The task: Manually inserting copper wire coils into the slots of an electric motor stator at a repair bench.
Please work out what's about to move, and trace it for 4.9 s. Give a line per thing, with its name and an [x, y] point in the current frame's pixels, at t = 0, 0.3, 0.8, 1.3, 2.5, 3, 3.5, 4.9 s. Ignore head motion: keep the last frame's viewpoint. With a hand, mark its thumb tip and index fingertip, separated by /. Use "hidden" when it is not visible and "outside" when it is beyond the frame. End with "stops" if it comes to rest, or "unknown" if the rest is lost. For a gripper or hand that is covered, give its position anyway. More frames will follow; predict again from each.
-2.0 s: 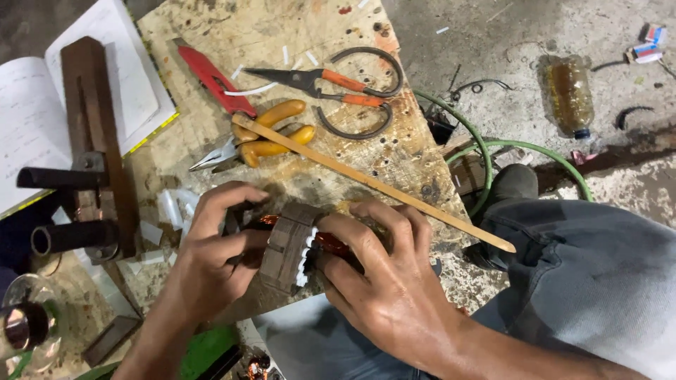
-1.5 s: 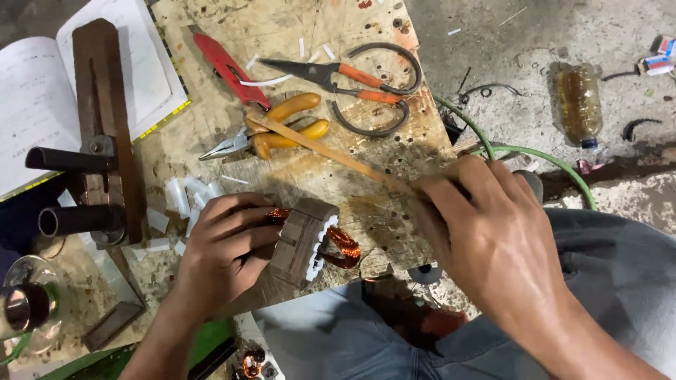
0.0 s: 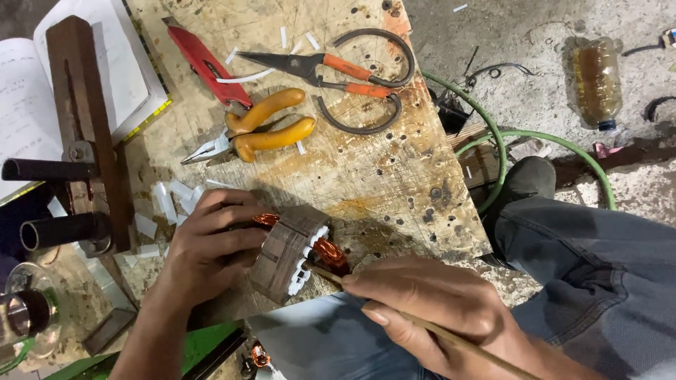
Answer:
motor stator with copper coil: [289, 253] [287, 252] [286, 254] [288, 254] [296, 244] [305, 239] [300, 244] [297, 247]
long flat wooden stick: [428, 326] [428, 328] [433, 340] [435, 343] [367, 82] [379, 129] stops
left hand: [263, 244]/[267, 238] [259, 239]/[263, 240] [269, 249]/[254, 252] [256, 259]/[246, 268] [268, 280]/[247, 276] [290, 276]/[249, 271] [284, 281]/[254, 267] [289, 280]/[260, 261]
right hand: [380, 317]/[350, 278] [377, 321]/[350, 281] [381, 334]/[360, 281] [395, 335]/[363, 291] [411, 189]/[428, 177] [337, 284]/[338, 280] [312, 296]/[321, 276] [327, 287]/[325, 281]

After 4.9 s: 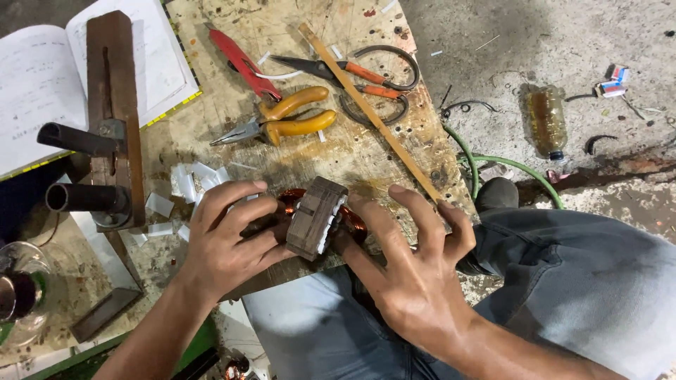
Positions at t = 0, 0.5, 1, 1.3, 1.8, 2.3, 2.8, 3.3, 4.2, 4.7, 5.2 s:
orange-handled scissors: [350, 76] [350, 76] [350, 76] [350, 76] [350, 76] [350, 76] [350, 76] [350, 76] [350, 76] [350, 76] [328, 72]
small white insulation strip: hidden hidden [236, 226] [243, 235] [346, 308] [377, 296] [371, 303] [379, 321] [366, 333] [325, 291] [238, 254]
left hand: [308, 247]/[283, 229] [301, 251]/[274, 238] [251, 236]/[235, 205] [278, 295]/[258, 251] [337, 307]/[320, 296] [369, 301]/[363, 277] [380, 314]/[368, 285] [383, 316]/[372, 311] [366, 332]/[358, 310] [307, 297]/[314, 280] [240, 272]/[225, 237]
right hand: [350, 241]/[347, 238] [332, 254]/[335, 242] [474, 215]/[471, 185] [480, 264]/[472, 251] [351, 348]/[358, 316] [389, 315]/[384, 285] [388, 316]/[383, 291] [387, 326]/[388, 317] [379, 349]/[371, 323] [414, 193]/[397, 190] [380, 77]/[367, 58]

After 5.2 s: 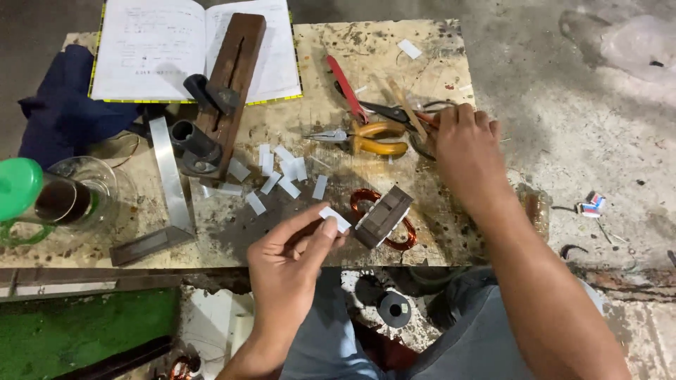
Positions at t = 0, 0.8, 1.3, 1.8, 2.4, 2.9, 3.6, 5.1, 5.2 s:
orange-handled scissors: [414, 117] [460, 74] [455, 129] [438, 133] stops
small white insulation strip: [335, 220] [313, 189] [341, 178] [410, 215] [429, 214] [440, 222] [402, 256] hidden hidden
left hand: [334, 233]/[325, 205] [313, 202]/[302, 181] [338, 188]/[331, 170] [403, 215]/[404, 203] [431, 221]/[425, 208] [438, 224]/[435, 216] [344, 224]/[351, 216] [358, 214]/[351, 218] [360, 215]/[368, 219]
right hand: [455, 134]/[446, 118] [450, 98]/[464, 73] [451, 143]/[460, 137] [422, 223]/[408, 203] [442, 223]/[436, 205] [450, 223]/[448, 216] [407, 269]/[414, 254] [405, 244]/[410, 234] [404, 247]/[406, 234]

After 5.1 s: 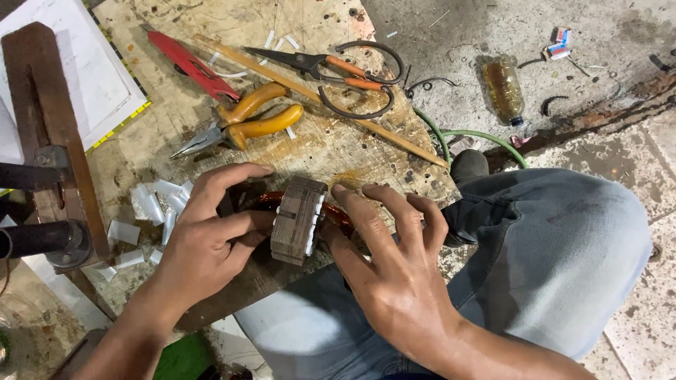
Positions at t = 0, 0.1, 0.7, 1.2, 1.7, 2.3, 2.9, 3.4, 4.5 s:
motor stator with copper coil: [299, 220] [298, 219] [298, 218] [300, 215] [306, 214] [308, 216] [313, 207] [315, 209] [327, 205]
left hand: [269, 224]/[263, 232] [271, 224]/[284, 223] [275, 227]/[281, 230] [278, 233]/[282, 221] [284, 249]/[277, 228] [286, 234]/[277, 219] [288, 226]/[278, 225] [274, 220]/[272, 219] [277, 233]/[265, 238]
right hand: [328, 244]/[328, 229] [329, 248]/[324, 231] [338, 238]/[340, 235] [332, 234]/[336, 223] [333, 235]/[333, 221] [330, 229]/[337, 221] [336, 231]/[333, 223] [344, 235]/[342, 229] [363, 222]/[350, 225]

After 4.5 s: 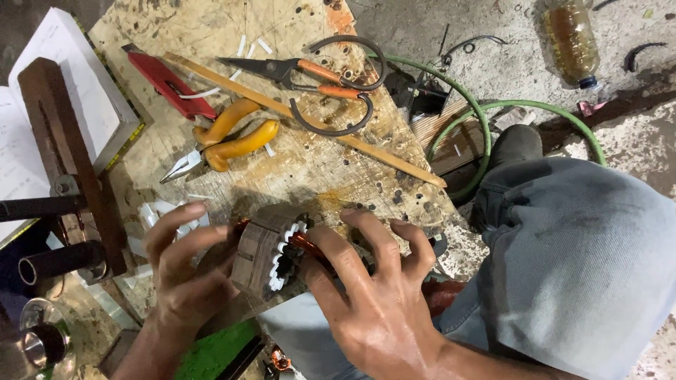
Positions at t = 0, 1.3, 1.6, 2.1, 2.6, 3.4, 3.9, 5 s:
motor stator with copper coil: [267, 254] [269, 247] [272, 244] [265, 248] [264, 250] [267, 245] [268, 245] [273, 241]
left hand: [252, 259]/[231, 270] [251, 258]/[246, 261] [257, 261]/[248, 246] [278, 287]/[265, 243] [239, 306]/[237, 216] [214, 255]/[227, 221] [242, 253]/[255, 219] [227, 273]/[251, 223]
right hand: [317, 266]/[309, 264] [301, 253]/[303, 249] [292, 270]/[299, 253] [308, 279]/[330, 234] [296, 275]/[325, 233] [299, 285]/[318, 244] [306, 279]/[319, 252] [314, 263]/[327, 258]

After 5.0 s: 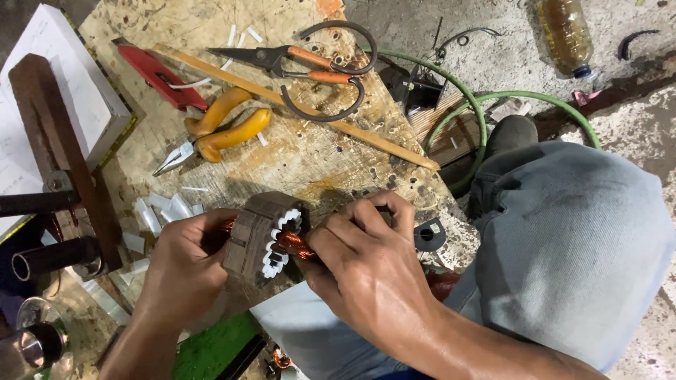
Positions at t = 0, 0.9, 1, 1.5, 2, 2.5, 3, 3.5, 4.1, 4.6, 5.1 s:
motor stator with copper coil: [265, 237] [259, 236] [262, 238] [263, 241] [267, 237] [260, 242] [254, 245] [259, 238] [260, 239] stops
left hand: [220, 271]/[244, 220] [247, 250]/[256, 245] [247, 251]/[261, 240] [253, 241]/[260, 230] [250, 238]/[259, 236] [243, 248]/[230, 205] [240, 250]/[237, 212] [233, 254]/[228, 208] [276, 282]/[231, 222] [271, 274]/[222, 232] [269, 267]/[232, 223]
right hand: [305, 257]/[317, 252] [306, 275]/[297, 273] [299, 278]/[297, 262] [293, 271]/[288, 261] [314, 255]/[286, 254] [319, 272]/[318, 241] [282, 295]/[296, 231] [301, 273]/[291, 225] [291, 268]/[281, 233] [278, 287]/[275, 239] [287, 256]/[279, 237]

